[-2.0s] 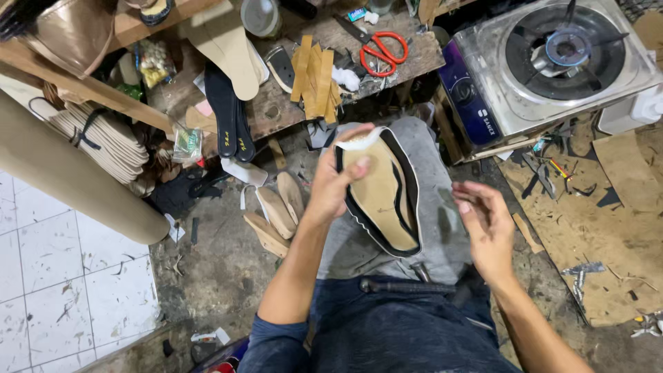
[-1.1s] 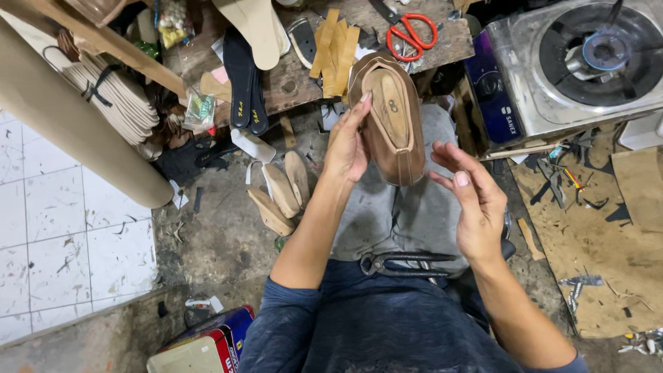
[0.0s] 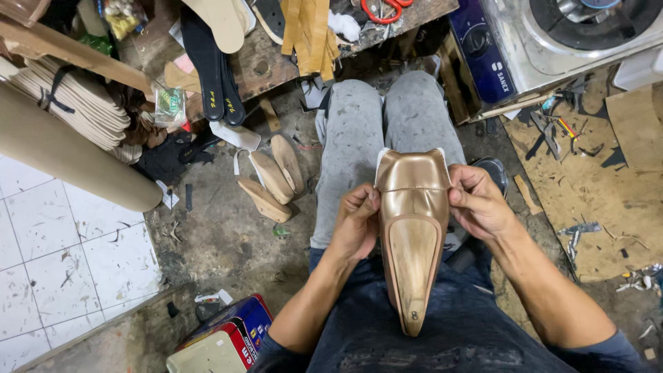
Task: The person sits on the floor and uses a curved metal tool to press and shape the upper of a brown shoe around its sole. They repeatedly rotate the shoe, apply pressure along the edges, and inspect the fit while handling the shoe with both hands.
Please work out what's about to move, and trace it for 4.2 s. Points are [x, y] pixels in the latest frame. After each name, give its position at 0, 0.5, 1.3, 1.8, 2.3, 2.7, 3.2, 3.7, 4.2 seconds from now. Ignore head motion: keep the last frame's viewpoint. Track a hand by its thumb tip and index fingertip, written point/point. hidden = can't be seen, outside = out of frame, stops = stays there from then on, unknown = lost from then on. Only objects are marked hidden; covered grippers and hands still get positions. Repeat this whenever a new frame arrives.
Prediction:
bronze-brown shoe on a wooden last: [412, 232] [405, 152] [374, 105] [370, 117] [387, 102] [383, 104] [386, 104] [409, 75] [373, 112]
black metal lasting pincers: [409, 247] [409, 247] [459, 136] [454, 151] [448, 112] [445, 113] [473, 105] [469, 124] [412, 170]
left hand: [379, 196]/[381, 197] [400, 159]/[392, 121] [407, 103]/[411, 74] [405, 128]/[413, 98] [400, 102]/[417, 70] [427, 85]/[429, 67] [419, 106]/[432, 68] [432, 69]/[432, 22] [337, 133]/[321, 107]
right hand: [452, 195]/[454, 193] [415, 185]/[408, 179] [456, 131]/[446, 138] [435, 165]/[435, 155] [429, 133]/[444, 126] [428, 133]/[440, 119] [456, 118]/[451, 114] [469, 115]/[451, 110] [402, 165]/[401, 163]

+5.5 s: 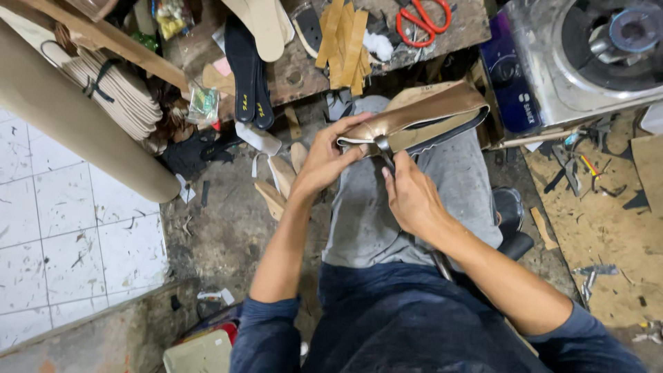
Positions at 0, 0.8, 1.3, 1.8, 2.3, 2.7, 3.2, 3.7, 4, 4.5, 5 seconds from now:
bronze-brown shoe on a wooden last: [416, 120] [418, 121] [425, 122] [420, 143] [415, 124] [591, 91] outside outside outside [427, 151] [441, 113]
black metal lasting pincers: [387, 157] [422, 188] [400, 237] [400, 237] [400, 237] [400, 237] [400, 237] [402, 265] [387, 266] [387, 266] [371, 261]
left hand: [363, 151]/[369, 120] [373, 154]/[371, 112] [369, 165]/[366, 127] [355, 152]/[359, 136] [406, 160]/[403, 127] [411, 233]/[409, 232] [402, 216]/[407, 210] [404, 266]/[403, 257] [409, 231]/[420, 218] [407, 105]/[413, 90] [459, 99]/[463, 50]
right hand: [384, 172]/[396, 163] [408, 186]/[407, 180] [452, 165]/[463, 145] [458, 168]/[465, 149] [400, 216]/[440, 173] [609, 118]/[607, 100] outside outside outside [468, 172]/[438, 171] [370, 265]/[372, 246]

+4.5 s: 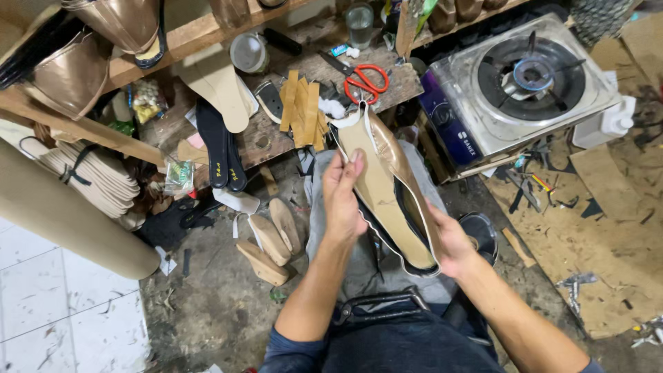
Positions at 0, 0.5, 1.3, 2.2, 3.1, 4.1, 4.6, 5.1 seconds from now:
bronze-brown shoe on a wooden last: [387, 192] [389, 159] [390, 162] [394, 166] [396, 169] [386, 167] [385, 167] [387, 174]
black metal lasting pincers: [375, 307] [356, 305] [455, 126] [460, 183] [463, 189] [434, 157] [424, 171] [427, 161]
left hand: [359, 156]/[363, 142] [401, 146]/[395, 108] [407, 154]/[408, 124] [411, 167]/[412, 137] [415, 172]/[427, 134] [407, 158]/[418, 121] [402, 167]/[413, 124] [405, 157]/[409, 131]
right hand: [429, 204]/[403, 208] [355, 308]/[355, 289] [423, 143]/[447, 135] [462, 191]/[438, 190] [452, 182]/[443, 190] [437, 176]/[447, 171] [440, 181]/[441, 166] [449, 178]/[452, 163]

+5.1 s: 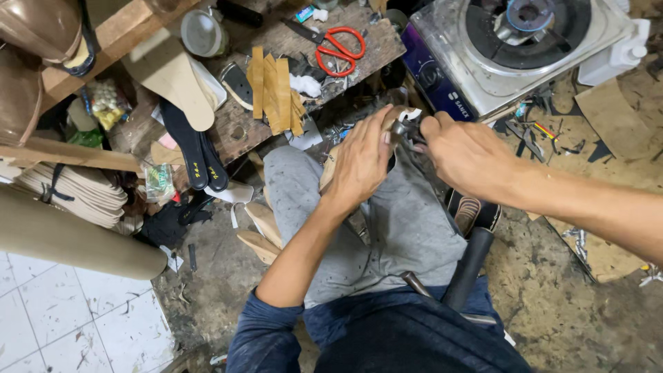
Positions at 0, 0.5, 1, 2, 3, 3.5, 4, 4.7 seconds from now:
bronze-brown shoe on a wooden last: [369, 155] [372, 158] [374, 161] [374, 169] [374, 175] [367, 208] [378, 205] [376, 212]
black metal lasting pincers: [412, 133] [416, 131] [417, 133] [425, 139] [406, 231] [384, 297] stops
cobbler's hammer with curved metal head and black handle: [466, 273] [466, 273] [466, 273] [466, 273] [466, 273] [468, 293] [570, 186] [408, 165]
left hand: [386, 135]/[387, 105] [385, 130]/[390, 107] [389, 129]/[394, 110] [388, 130]/[396, 114] [396, 136]/[408, 109] [351, 155]/[365, 145] [384, 171]/[384, 145] [380, 174]/[375, 153]
right hand: [438, 150]/[439, 133] [434, 152]/[439, 136] [431, 157]/[441, 144] [420, 158]/[434, 153] [399, 251]/[405, 234] [490, 286]/[462, 276] [525, 240]/[519, 199] [401, 180]/[408, 169]

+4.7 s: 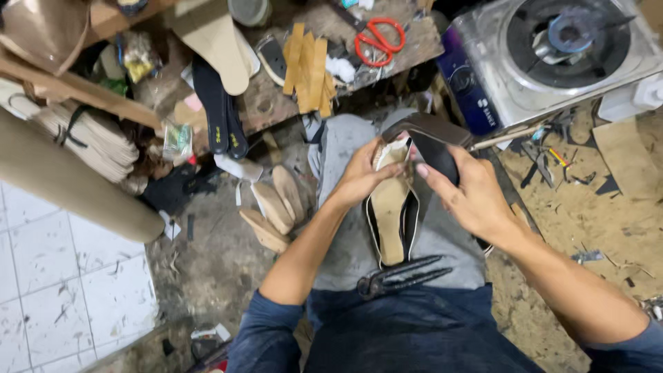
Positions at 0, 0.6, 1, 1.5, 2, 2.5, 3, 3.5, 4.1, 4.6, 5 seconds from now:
bronze-brown shoe on a wooden last: [393, 202] [393, 204] [392, 204] [394, 205] [387, 208] [429, 200] [623, 61] [647, 15] [424, 123] [373, 162] [356, 123]
black metal lasting pincers: [402, 277] [402, 277] [402, 277] [402, 277] [402, 277] [402, 277] [402, 277] [402, 277] [402, 277] [402, 277] [387, 283]
cobbler's hammer with curved metal head and black handle: [439, 155] [432, 206] [428, 183] [571, 199] [463, 276] [479, 306] stops
left hand: [404, 165]/[401, 145] [354, 126]/[412, 137] [356, 129]/[409, 139] [354, 129]/[409, 141] [390, 184]/[388, 162] [407, 149]/[436, 121] [351, 176]/[360, 161] [356, 173]/[365, 158] [391, 136]/[399, 116] [342, 136]/[361, 107] [351, 109]/[327, 86]
right hand: [428, 171]/[435, 162] [430, 210]/[433, 199] [421, 204]/[423, 191] [469, 187]/[471, 173] [465, 273]/[458, 261] [477, 229]/[415, 204] [625, 68]/[644, 48] [650, 56]/[648, 10] [419, 194]/[450, 155] [432, 198]/[400, 206] [390, 281]/[386, 270]

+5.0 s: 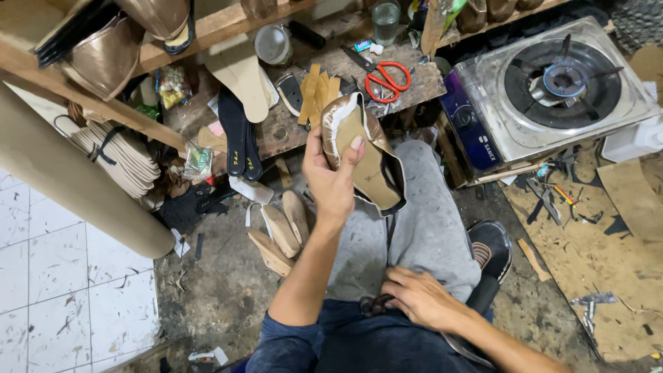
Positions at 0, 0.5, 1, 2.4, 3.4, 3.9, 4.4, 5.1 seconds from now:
bronze-brown shoe on a wooden last: [363, 153] [389, 204] [383, 220] [372, 172] [360, 167] [365, 169] [365, 163] [370, 155]
black metal lasting pincers: [387, 305] [447, 203] [406, 174] [411, 207] [370, 171] [371, 157] [383, 161] [403, 102]
left hand: [359, 142]/[338, 121] [393, 194]/[374, 178] [382, 203]/[368, 172] [372, 178]/[370, 141] [369, 172]/[351, 133] [373, 171]/[362, 136] [370, 165]/[359, 129] [377, 157]/[364, 129]
right hand: [391, 307]/[388, 296] [447, 212]/[447, 213] [390, 194]/[411, 193] [410, 222]/[395, 218] [394, 192]/[396, 190] [411, 195]/[423, 171] [401, 191]/[412, 179] [387, 142]/[401, 120]

